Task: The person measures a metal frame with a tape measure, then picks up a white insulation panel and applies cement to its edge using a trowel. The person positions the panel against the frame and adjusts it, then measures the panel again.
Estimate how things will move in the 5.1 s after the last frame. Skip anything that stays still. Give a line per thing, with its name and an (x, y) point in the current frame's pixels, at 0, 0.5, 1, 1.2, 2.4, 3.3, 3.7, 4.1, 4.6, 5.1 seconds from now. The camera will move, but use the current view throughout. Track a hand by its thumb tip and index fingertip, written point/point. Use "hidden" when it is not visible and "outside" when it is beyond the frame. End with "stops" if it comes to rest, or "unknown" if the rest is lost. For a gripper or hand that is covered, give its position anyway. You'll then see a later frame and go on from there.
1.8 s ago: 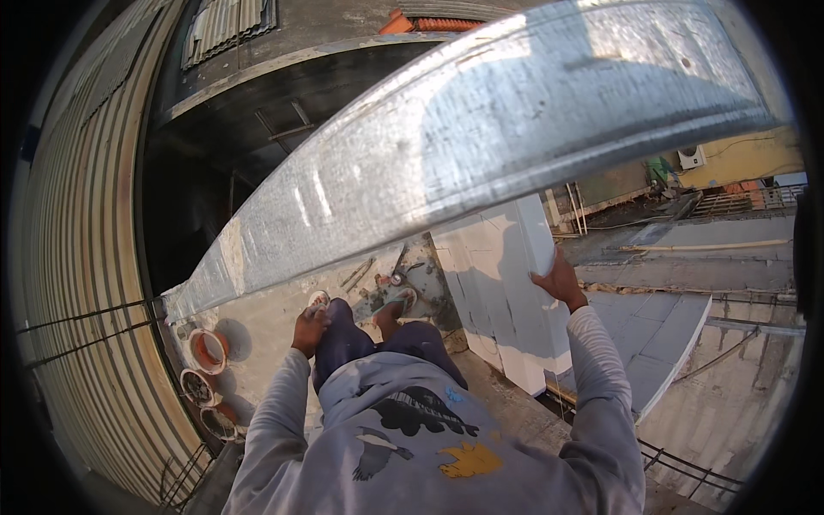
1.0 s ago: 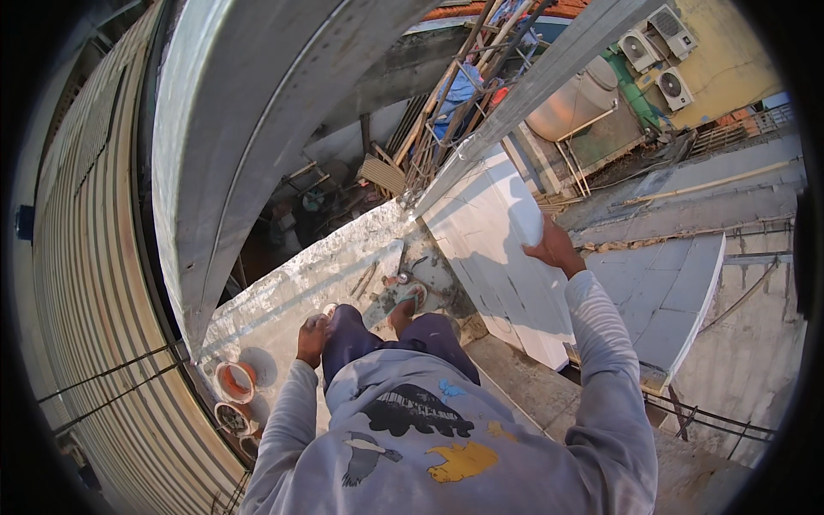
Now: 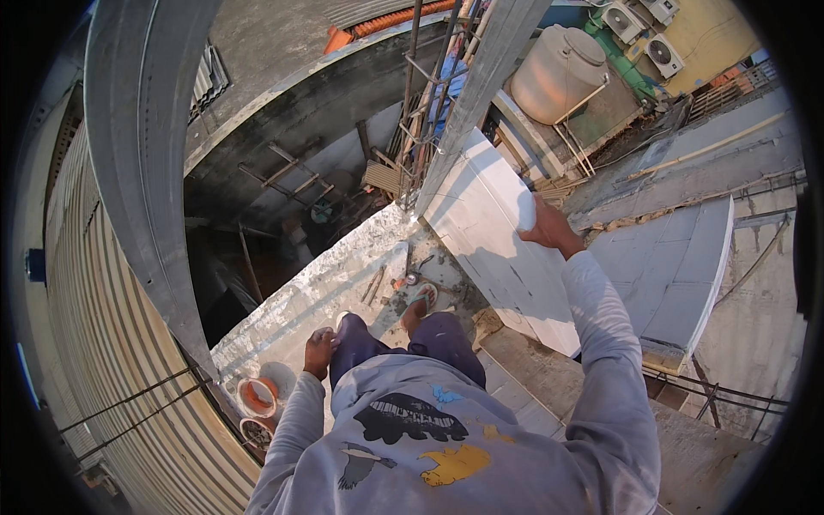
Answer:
white block panel: (505, 191) (505, 191) (505, 191) (505, 191) (520, 214) (527, 211) (517, 203) (506, 204) stops
left hand: (332, 333)/(333, 331) (329, 330)/(330, 326) (331, 326)/(333, 322) (333, 327)/(335, 321) (494, 205)/(524, 191) (472, 226)/(486, 190) (406, 171)/(403, 165) (424, 137)/(428, 134) stops
right hand: (520, 234)/(534, 196) (517, 233)/(531, 196) (517, 234)/(530, 202) (516, 235)/(530, 201) (516, 253)/(533, 207) (527, 253)/(547, 222) (531, 236)/(540, 221) (532, 233)/(539, 223) (517, 255)/(543, 221) (519, 247)/(541, 221)

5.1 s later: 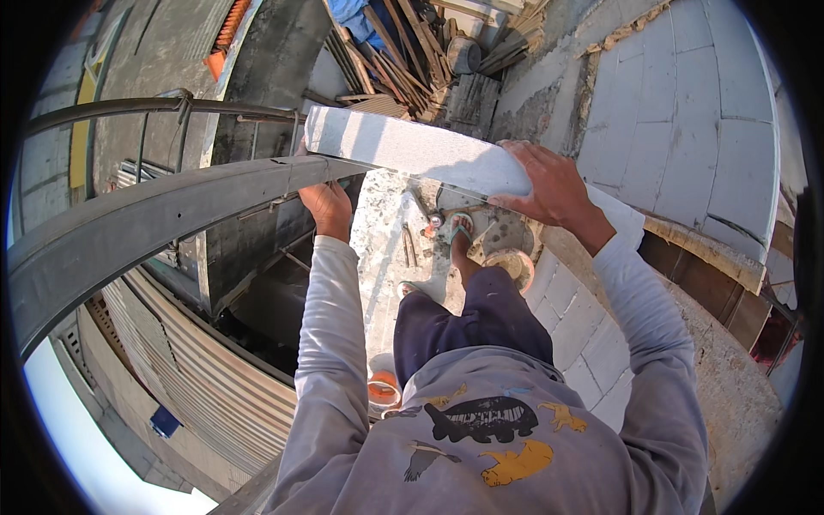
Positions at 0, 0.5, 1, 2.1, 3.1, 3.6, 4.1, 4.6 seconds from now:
white block panel: (438, 154) (436, 154) (438, 153) (444, 167) (481, 168) stops
left hand: (303, 151)/(310, 132) (303, 151)/(311, 132) (306, 151)/(311, 134) (309, 167)/(313, 151) (459, 202)/(485, 142) (438, 169)/(476, 133) stops
right hand: (496, 202)/(509, 144) (499, 200)/(508, 142) (500, 199)/(508, 144) (495, 203)/(508, 153) (533, 214)/(529, 154) (618, 243)/(626, 199) (616, 250)/(625, 200) (617, 251)/(626, 202)

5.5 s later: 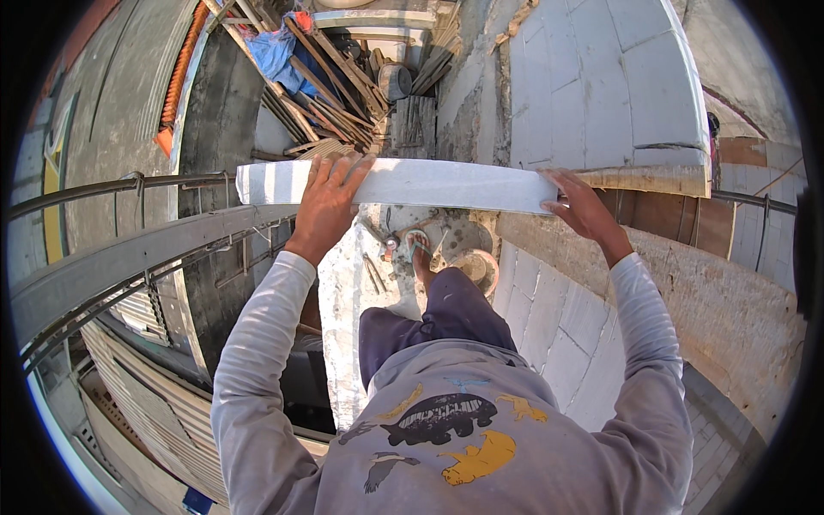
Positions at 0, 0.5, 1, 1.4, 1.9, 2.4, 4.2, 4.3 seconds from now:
right hand: (547, 206)/(542, 168) (547, 205)/(542, 168) (555, 204)/(559, 181) (628, 224)/(629, 224) (628, 222)/(630, 224) (584, 184)/(591, 175) (416, 158)/(429, 184) (416, 158)/(430, 184)

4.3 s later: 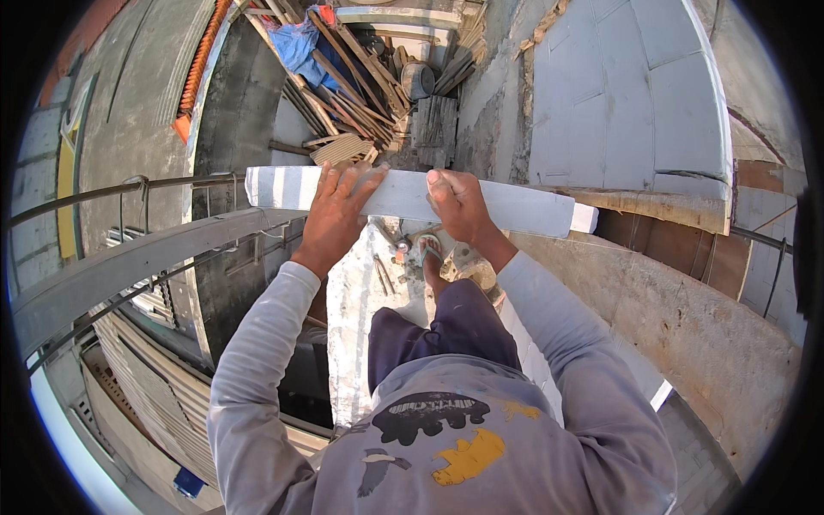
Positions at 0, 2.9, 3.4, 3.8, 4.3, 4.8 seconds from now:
right hand: (428, 173)/(441, 200) (394, 230)/(394, 226) (457, 203)/(459, 202) (459, 203)/(462, 202) (432, 221)/(430, 220) (426, 300)/(417, 296)

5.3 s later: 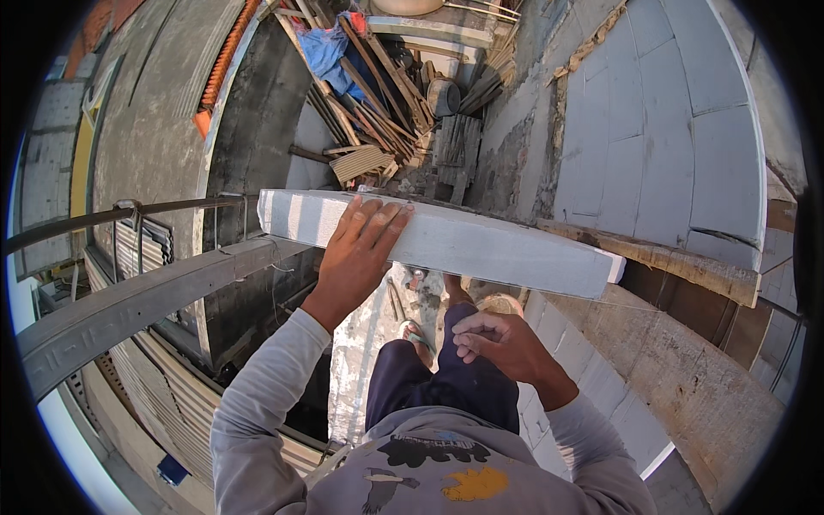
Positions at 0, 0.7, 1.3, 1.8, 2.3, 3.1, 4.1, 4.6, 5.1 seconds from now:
white block panel: (440, 239) (419, 247) (416, 247) (420, 241) (422, 237) (442, 228) stops
left hand: (388, 256)/(411, 210) (383, 264)/(403, 222) (386, 259)/(406, 219) (393, 250)/(409, 211) (395, 245)/(409, 205) (403, 291)/(370, 258) (422, 316)/(420, 298) (418, 286)/(419, 263) (456, 267)/(503, 222)
right hand: (465, 337)/(459, 335) (445, 213)/(444, 216) (447, 215)/(448, 216) (450, 213)/(451, 217) (448, 209)/(453, 213) (413, 195)/(415, 193) (607, 201)/(603, 187) (603, 302)/(613, 278) (573, 314)/(585, 298)

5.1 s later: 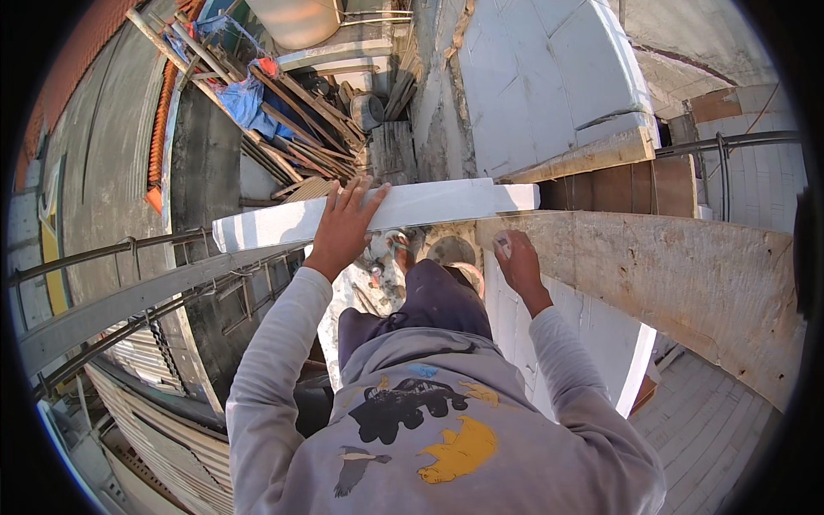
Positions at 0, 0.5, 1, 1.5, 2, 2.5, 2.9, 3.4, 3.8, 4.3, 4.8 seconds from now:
tape measure with yellow blade: (376, 270) (376, 270) (376, 270) (376, 270) (376, 270) (375, 274) (402, 312) (394, 338) (347, 300) (366, 258) (383, 241)
left hand: (369, 234)/(387, 185) (358, 241)/(378, 191) (355, 250)/(343, 196) (358, 360)/(348, 348) (370, 323)/(359, 304) (364, 316)/(353, 305) (393, 304)/(394, 290) (387, 325)/(382, 301) (336, 289)/(335, 281) (352, 263)/(350, 259) (367, 250)/(364, 248)
right hand: (497, 247)/(503, 230) (461, 223)/(461, 189) (477, 238)/(489, 209) (452, 348)/(459, 347) (372, 274)/(370, 262) (367, 284)/(371, 270) (396, 309)/(396, 297) (431, 302)/(429, 298) (492, 244)/(488, 240) (504, 219)/(500, 217) (507, 215)/(506, 212)

